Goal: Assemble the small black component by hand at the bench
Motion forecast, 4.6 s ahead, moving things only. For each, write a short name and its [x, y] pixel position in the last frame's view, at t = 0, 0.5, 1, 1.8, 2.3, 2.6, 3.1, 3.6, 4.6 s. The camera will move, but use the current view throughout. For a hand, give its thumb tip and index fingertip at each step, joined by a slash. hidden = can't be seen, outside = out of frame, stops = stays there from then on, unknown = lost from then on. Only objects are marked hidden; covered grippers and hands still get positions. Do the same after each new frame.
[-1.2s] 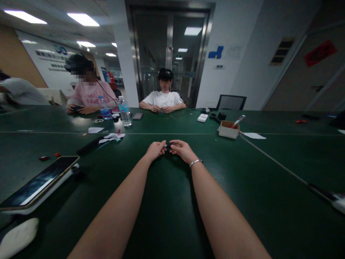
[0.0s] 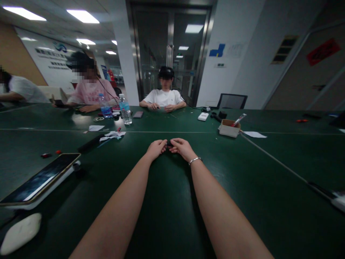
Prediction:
left hand: [167, 140]/[166, 147] [169, 145]/[168, 141] [164, 139]/[166, 140] [165, 139]/[167, 141] stops

